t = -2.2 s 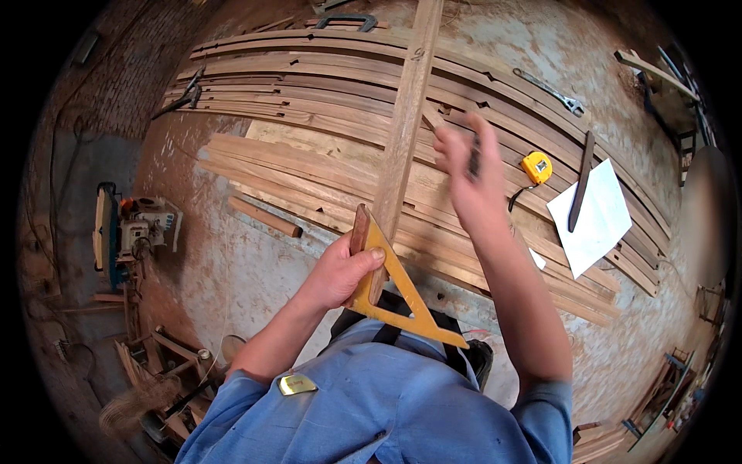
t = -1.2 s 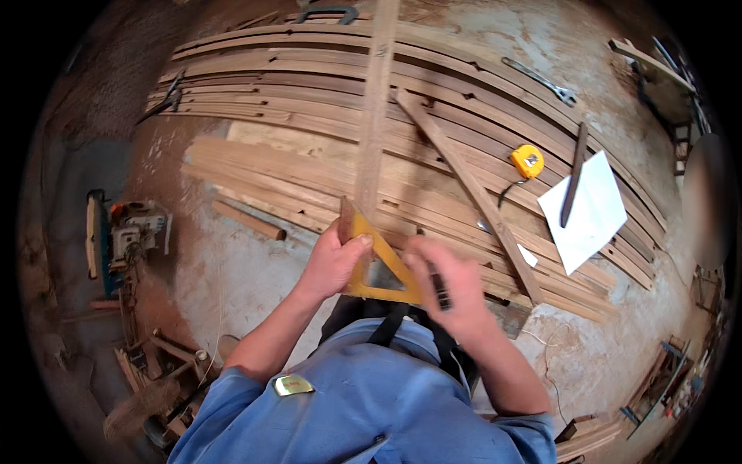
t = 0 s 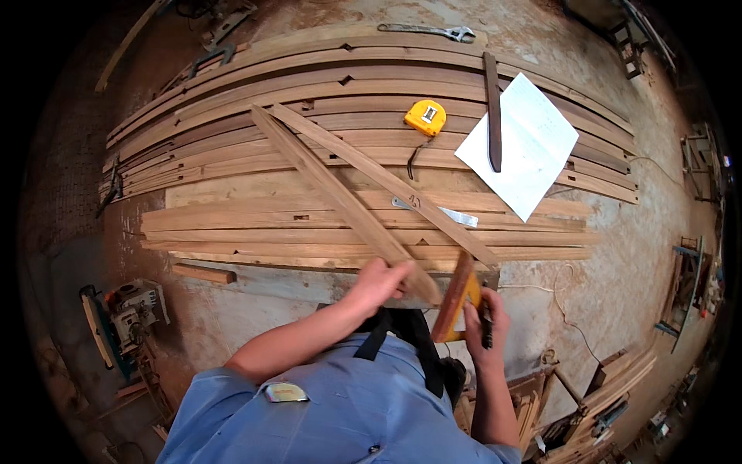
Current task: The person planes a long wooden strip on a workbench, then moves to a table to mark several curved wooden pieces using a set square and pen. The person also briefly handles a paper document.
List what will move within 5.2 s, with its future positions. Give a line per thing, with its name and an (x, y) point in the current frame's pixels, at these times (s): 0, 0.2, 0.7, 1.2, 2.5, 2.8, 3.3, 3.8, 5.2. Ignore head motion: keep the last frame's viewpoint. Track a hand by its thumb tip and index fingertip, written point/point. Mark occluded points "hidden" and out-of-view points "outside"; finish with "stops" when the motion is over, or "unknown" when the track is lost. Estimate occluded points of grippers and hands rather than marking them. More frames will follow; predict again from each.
yellow triangular set square: (459, 299) (484, 302) (482, 339) (440, 371) (477, 378) (479, 376) (464, 372) (506, 396) (582, 420)
black marker pen: (486, 325) (507, 331) (490, 370) (442, 398) (480, 399) (483, 399) (467, 403) (503, 424) (580, 434)
short light wooden piece: (345, 205) (368, 205) (391, 216) (391, 216) (391, 216) (391, 216) (391, 216) (391, 216) hidden
white paper document: (518, 145) (518, 145) (518, 145) (518, 145) (515, 144) (476, 142) (434, 130) (419, 111) (671, 261)
dark flat wooden stick: (494, 111) (494, 111) (494, 111) (494, 111) (486, 103) (470, 84) (426, 89) (407, 59) (682, 258)
small steel ruler: (443, 213) (443, 213) (443, 213) (470, 219) hidden hidden hidden hidden hidden
left hand: (410, 263)/(408, 272) (437, 270)/(432, 281) (411, 133)/(411, 122) (454, 217)/(451, 203) (484, 126)/(472, 118) (447, 108)/(440, 103) (413, 111)/(402, 98) (386, 88)/(375, 92) (687, 264)/(681, 268)
right hand: (465, 304)/(478, 292) (491, 310)/(502, 300) (482, 347)/(491, 342) (440, 377)/(446, 375) (480, 382)/(480, 383) (482, 381)/(484, 380) (472, 387)/(479, 388) (511, 407)/(514, 406) (588, 427)/(586, 429)

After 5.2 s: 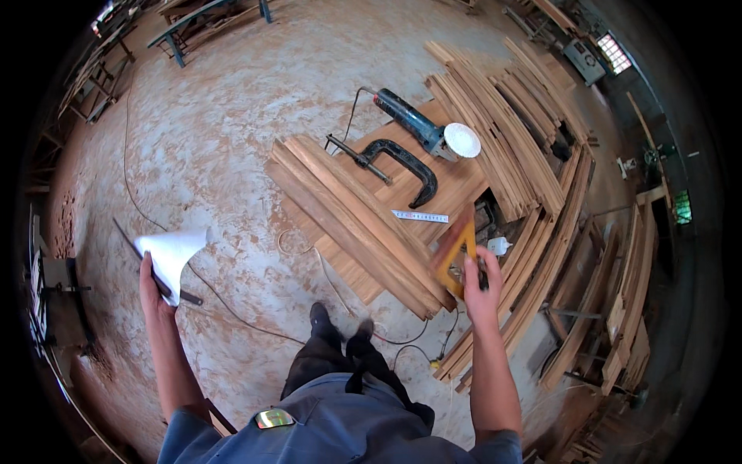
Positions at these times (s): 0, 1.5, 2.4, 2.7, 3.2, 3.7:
yellow triangular set square: (458, 253) hidden (432, 215) stops
black marker pen: (482, 276) (475, 178) (545, 182) (570, 203) (588, 238) (588, 256)
white paper document: (172, 258) (420, 184) (481, 168) (513, 159) (541, 179) (549, 192)
dark flat wooden stick: (154, 271) (367, 173) (382, 200) stops
small steel ruler: hidden hidden (382, 279) (375, 281) (389, 217) (400, 163)
left hand: (147, 252)/(159, 245) (392, 185)/(391, 196) (395, 215)/(400, 226) (392, 214)/(399, 229) (391, 206)/(380, 223) (421, 205)/(423, 199)
right hand: (468, 258)/(471, 250) (457, 180)/(452, 174) (529, 167)/(526, 163) (556, 181)/(555, 175) (578, 214)/(578, 209) (580, 233)/(581, 226)

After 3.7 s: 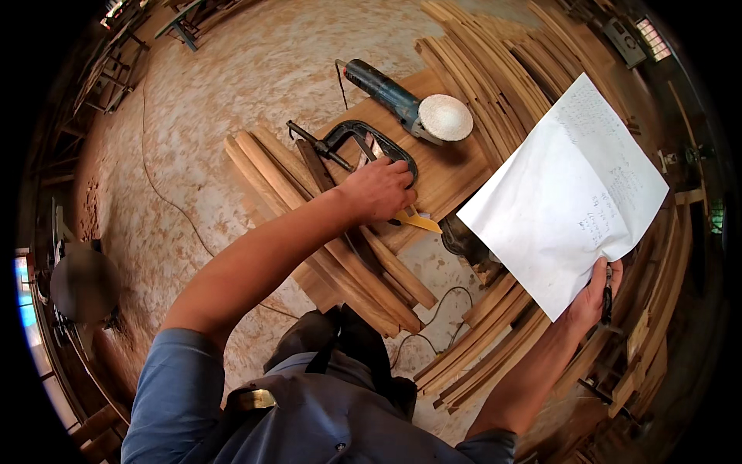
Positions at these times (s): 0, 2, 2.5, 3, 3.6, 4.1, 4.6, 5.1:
black marker pen: (607, 293) (432, 176) hidden hidden hidden hidden hidden hidden
short light wooden piece: hidden hidden hidden outside outside outside (186, 439) (126, 383)
short light wooden piece: hidden hidden hidden outside outside outside (193, 436) (133, 381)
white paper document: (568, 195) (533, 150) (545, 148) (529, 158) (502, 174) (502, 174) (502, 174) hidden
small steel ruler: (376, 148) (387, 175) hidden hidden hidden hidden hidden hidden
left hand: (395, 201)/(400, 193) (253, 298)/(259, 289) (209, 409)/(209, 404) (262, 463)/outside outside outside (235, 454)/(242, 450) (166, 381)/(169, 380)
right hand: (602, 258)/(606, 247) (586, 182)/(586, 168) (569, 175)/(566, 173) (498, 151)/(507, 150) (528, 125)/(534, 133) (286, 113)/(295, 123) (197, 137)/(201, 143) (173, 120)/(176, 125)

